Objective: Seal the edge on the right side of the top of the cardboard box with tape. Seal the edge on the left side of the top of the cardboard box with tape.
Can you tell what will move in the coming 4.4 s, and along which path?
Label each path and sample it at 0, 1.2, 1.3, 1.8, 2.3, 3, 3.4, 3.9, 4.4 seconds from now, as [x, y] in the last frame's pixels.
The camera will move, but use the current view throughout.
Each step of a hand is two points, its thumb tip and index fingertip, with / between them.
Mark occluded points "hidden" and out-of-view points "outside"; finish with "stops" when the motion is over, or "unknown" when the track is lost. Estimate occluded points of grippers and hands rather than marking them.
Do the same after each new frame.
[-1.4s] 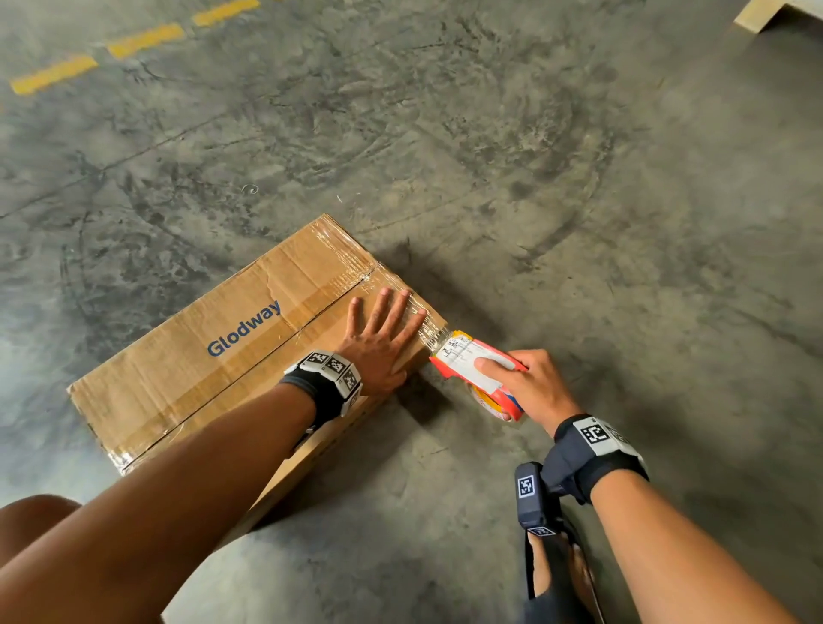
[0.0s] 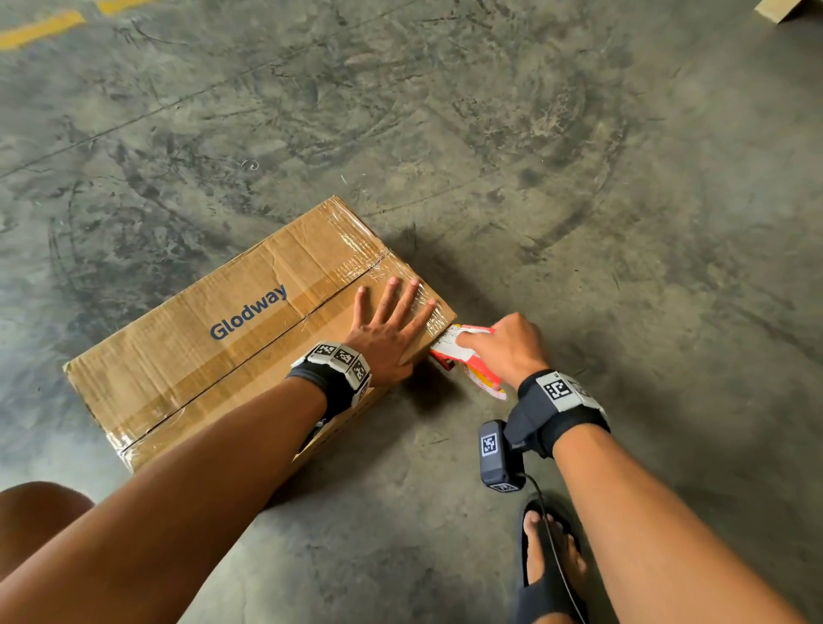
brown Glodway cardboard box: [257, 356] [257, 356] [262, 364] [288, 365] [288, 353] stops
red and yellow tape dispenser: [468, 359] [525, 348] [521, 338] [452, 249] [304, 311] [242, 362] [206, 384] [156, 420] [86, 447]
left hand: [423, 360]/[431, 299] [437, 345]/[427, 321] [433, 348]/[429, 321] [406, 309]/[395, 273] [207, 336]/[247, 334] [200, 390]/[219, 366] [162, 392]/[183, 390] [126, 390]/[139, 392] [86, 386]/[95, 395]
right hand: [459, 342]/[486, 358] [518, 332]/[539, 356] [516, 320]/[538, 344] [443, 231]/[472, 251] [293, 298]/[311, 307] [230, 352]/[249, 356] [192, 373]/[212, 377] [141, 433]/[171, 417] [32, 475]/[108, 444]

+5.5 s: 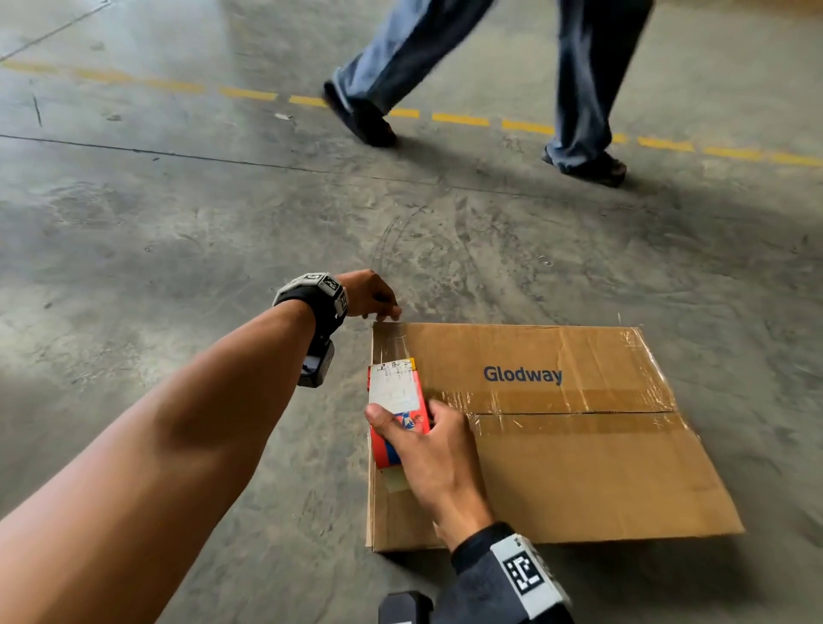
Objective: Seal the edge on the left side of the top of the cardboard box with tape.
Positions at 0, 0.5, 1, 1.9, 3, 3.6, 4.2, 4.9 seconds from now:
red and yellow tape dispenser: [399, 412] [404, 412] [408, 411] [393, 426] [411, 513] [415, 516] [413, 526] [422, 603]
left hand: [399, 310]/[391, 316] [397, 316]/[397, 313] [392, 326]/[396, 328] [394, 336]/[399, 321] [414, 363]/[395, 317] [417, 413]/[416, 350] [414, 415]/[419, 369] [424, 436]/[420, 370]
right hand: [370, 405]/[385, 407] [381, 399]/[389, 403] [384, 395]/[386, 403] [369, 397]/[367, 413] [400, 482]/[395, 491] [400, 490]/[391, 499] [409, 496]/[397, 512] [406, 578]/[402, 576]

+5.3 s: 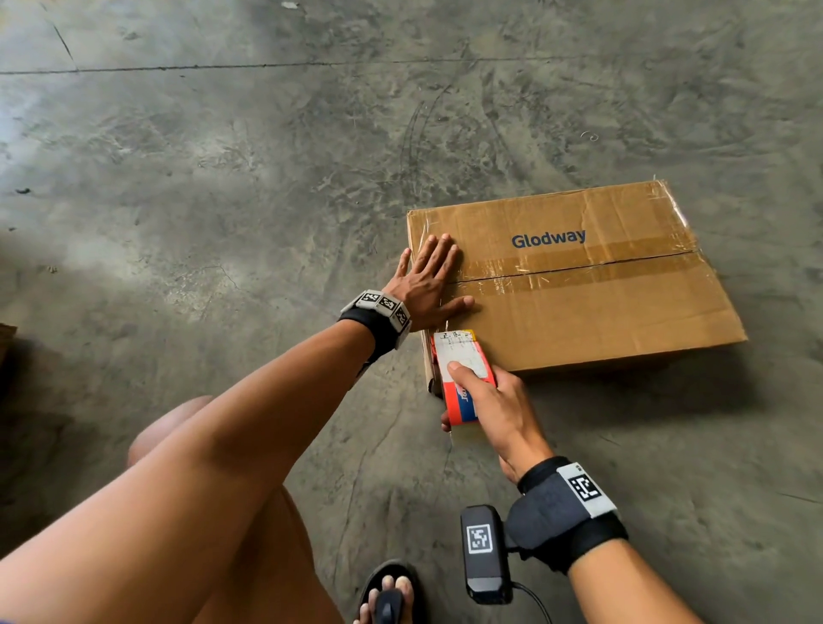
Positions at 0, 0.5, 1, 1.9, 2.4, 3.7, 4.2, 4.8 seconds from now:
red and yellow tape dispenser: [464, 378] [472, 416] [474, 448] [471, 438] [467, 427] [474, 451] [476, 466] [481, 487]
left hand: [472, 299]/[455, 246] [475, 300]/[455, 245] [475, 301]/[454, 246] [475, 303]/[454, 248] [476, 304]/[455, 248] [495, 326]/[460, 272] stops
right hand: [450, 364]/[447, 368] [461, 399]/[458, 407] [463, 430]/[466, 431] [456, 414]/[456, 431] [450, 405]/[451, 439] [464, 427]/[465, 449] [467, 441]/[471, 475] [470, 466]/[478, 490]

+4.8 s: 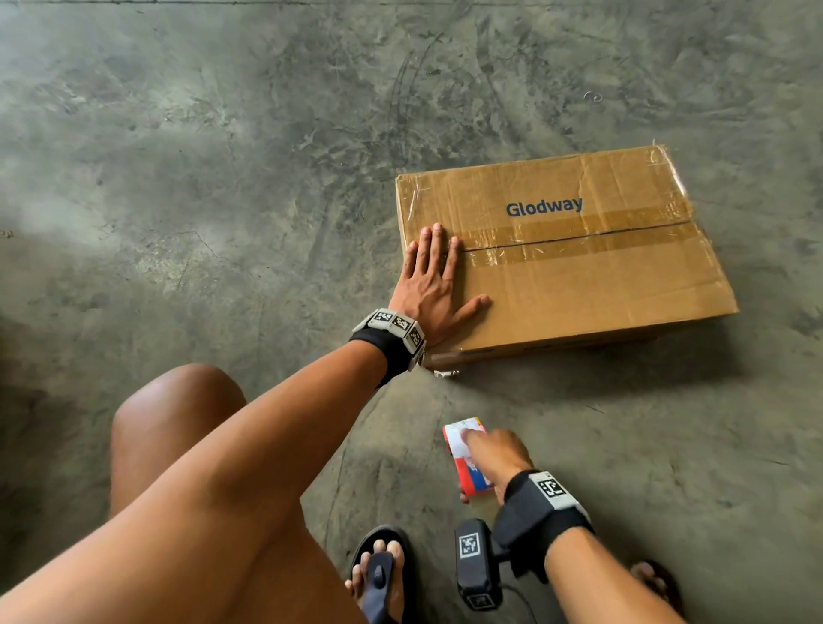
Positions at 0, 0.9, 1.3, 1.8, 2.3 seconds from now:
brown Glodway cardboard box: [556, 255] [556, 259] [549, 270] stops
red and yellow tape dispenser: [469, 457] [514, 401] [522, 399] [532, 401] [533, 399]
left hand: [485, 295]/[451, 239] [465, 361]/[465, 274] [413, 349]/[447, 265] [420, 354]/[445, 264] [420, 354]/[444, 264]
right hand: [459, 437]/[466, 459] [509, 413]/[520, 418] [511, 417]/[523, 415] [525, 420]/[534, 414] [520, 419]/[533, 414]

